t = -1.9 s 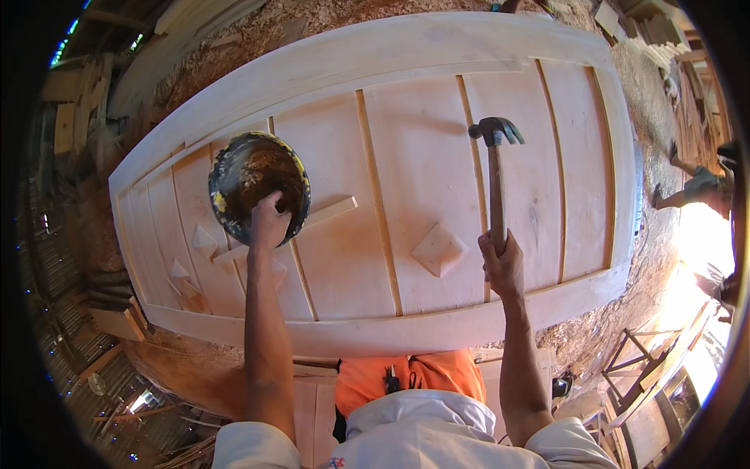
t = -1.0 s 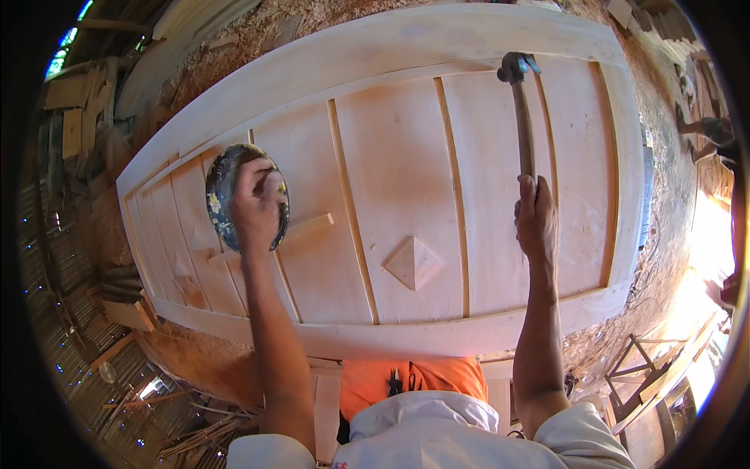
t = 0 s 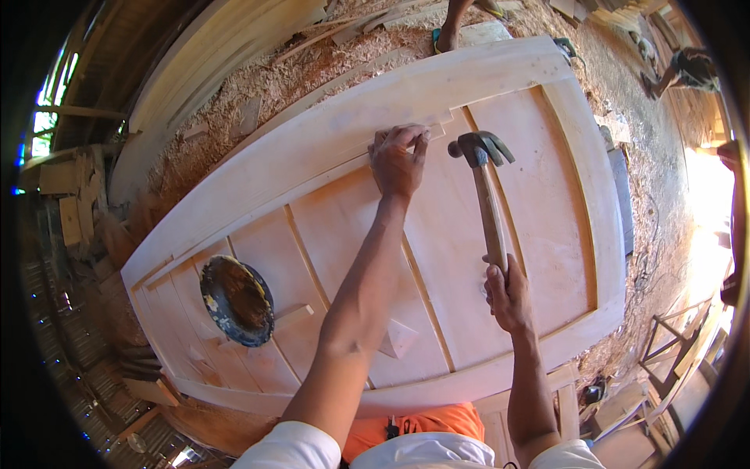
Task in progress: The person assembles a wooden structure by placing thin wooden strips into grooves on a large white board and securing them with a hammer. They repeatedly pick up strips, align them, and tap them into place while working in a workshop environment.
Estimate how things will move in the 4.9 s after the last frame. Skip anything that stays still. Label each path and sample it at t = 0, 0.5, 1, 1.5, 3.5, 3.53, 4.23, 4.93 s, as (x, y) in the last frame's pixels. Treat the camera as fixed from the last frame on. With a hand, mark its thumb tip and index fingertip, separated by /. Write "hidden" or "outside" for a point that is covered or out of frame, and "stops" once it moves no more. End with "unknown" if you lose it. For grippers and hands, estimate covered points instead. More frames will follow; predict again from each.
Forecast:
claw hammer: (486, 197) (457, 168) (482, 207) (461, 170) (444, 168) (447, 167) (483, 266) (467, 258)
left hand: (427, 136)/(424, 134) (429, 135)/(428, 132) (411, 156)/(395, 85) (415, 159)/(396, 81) (422, 149)/(411, 114) (422, 149)/(411, 114) (451, 131)/(455, 118) (324, 242)/(314, 223)
right hand: (491, 266)/(487, 267) (484, 237)/(485, 237) (501, 270)/(494, 272) (485, 229)/(487, 236) (499, 221)/(506, 238) (500, 219)/(506, 237) (484, 318)/(496, 317) (494, 156)/(501, 148)

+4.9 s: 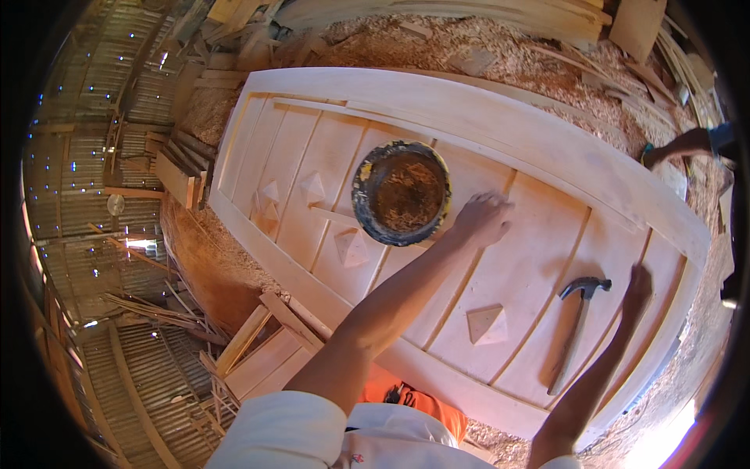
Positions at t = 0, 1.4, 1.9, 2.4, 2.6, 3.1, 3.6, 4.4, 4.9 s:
black paint-stained bowl of nails: (401, 193) (401, 193) (401, 193) (401, 193) (401, 193) (401, 193) (315, 245) (283, 260) (292, 261)
short wooden strip: (369, 226) (369, 226) (369, 226) (369, 226) (369, 226) (369, 226) (369, 226) (373, 226) (408, 203)
long wooden strip: (504, 150) (513, 157) (505, 150) (488, 148) (474, 117) (445, 186) (415, 168) (325, 165) (347, 162)
left hand: (506, 217)/(511, 198) (366, 105)/(340, 100) (354, 101)/(341, 103) (349, 96)/(345, 98) (329, 70)/(328, 74) (317, 156)/(322, 152) (293, 247)/(294, 243) (280, 242)/(279, 235) (337, 156)/(343, 145)
right hand: (631, 270)/(636, 269) (659, 237)/(653, 235) (646, 223)/(651, 238) (655, 227)/(654, 239) (657, 221)/(656, 234) (620, 287)/(622, 285) (585, 258)/(587, 256) (423, 244)/(420, 228) (467, 261)/(473, 245)

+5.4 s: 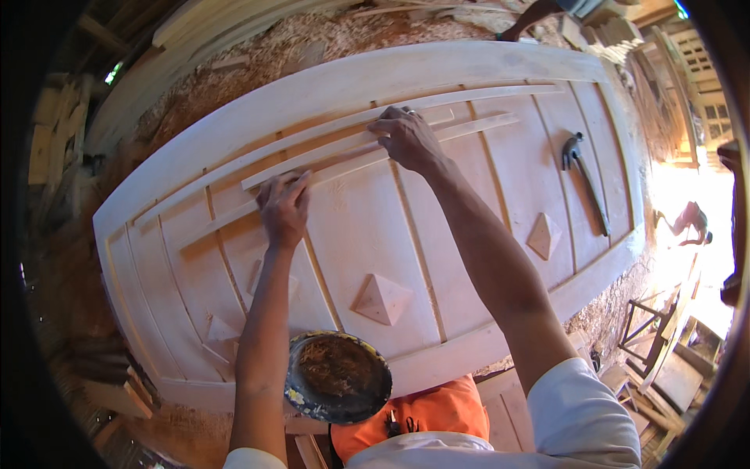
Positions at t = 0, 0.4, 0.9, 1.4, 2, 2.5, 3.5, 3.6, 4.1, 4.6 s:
short wooden strip: (346, 145) (259, 176) (290, 154) (326, 137) (308, 147) (254, 159) (287, 156) (286, 154) (282, 159) (257, 160)
long wooden strip: (346, 168) (306, 176) (313, 155) (326, 147) (330, 149) (292, 162) (323, 153) (322, 151) (307, 161) (296, 161)
left hand: (307, 191)/(308, 176) (323, 163)/(316, 152) (262, 187)/(234, 178) (250, 192)/(222, 184) (245, 195)/(212, 188) (254, 190)/(225, 186) (246, 193)/(230, 186) (244, 194)/(228, 187) (247, 193)/(235, 190) (256, 187)/(235, 183)
right hand: (385, 137)/(376, 126) (377, 129)/(369, 116) (440, 109)/(451, 101) (388, 125)/(416, 109) (388, 147)/(401, 121) (355, 153)/(354, 129) (339, 159)/(339, 139) (337, 160)/(337, 141) (345, 159)/(345, 138) (357, 150)/(349, 130)

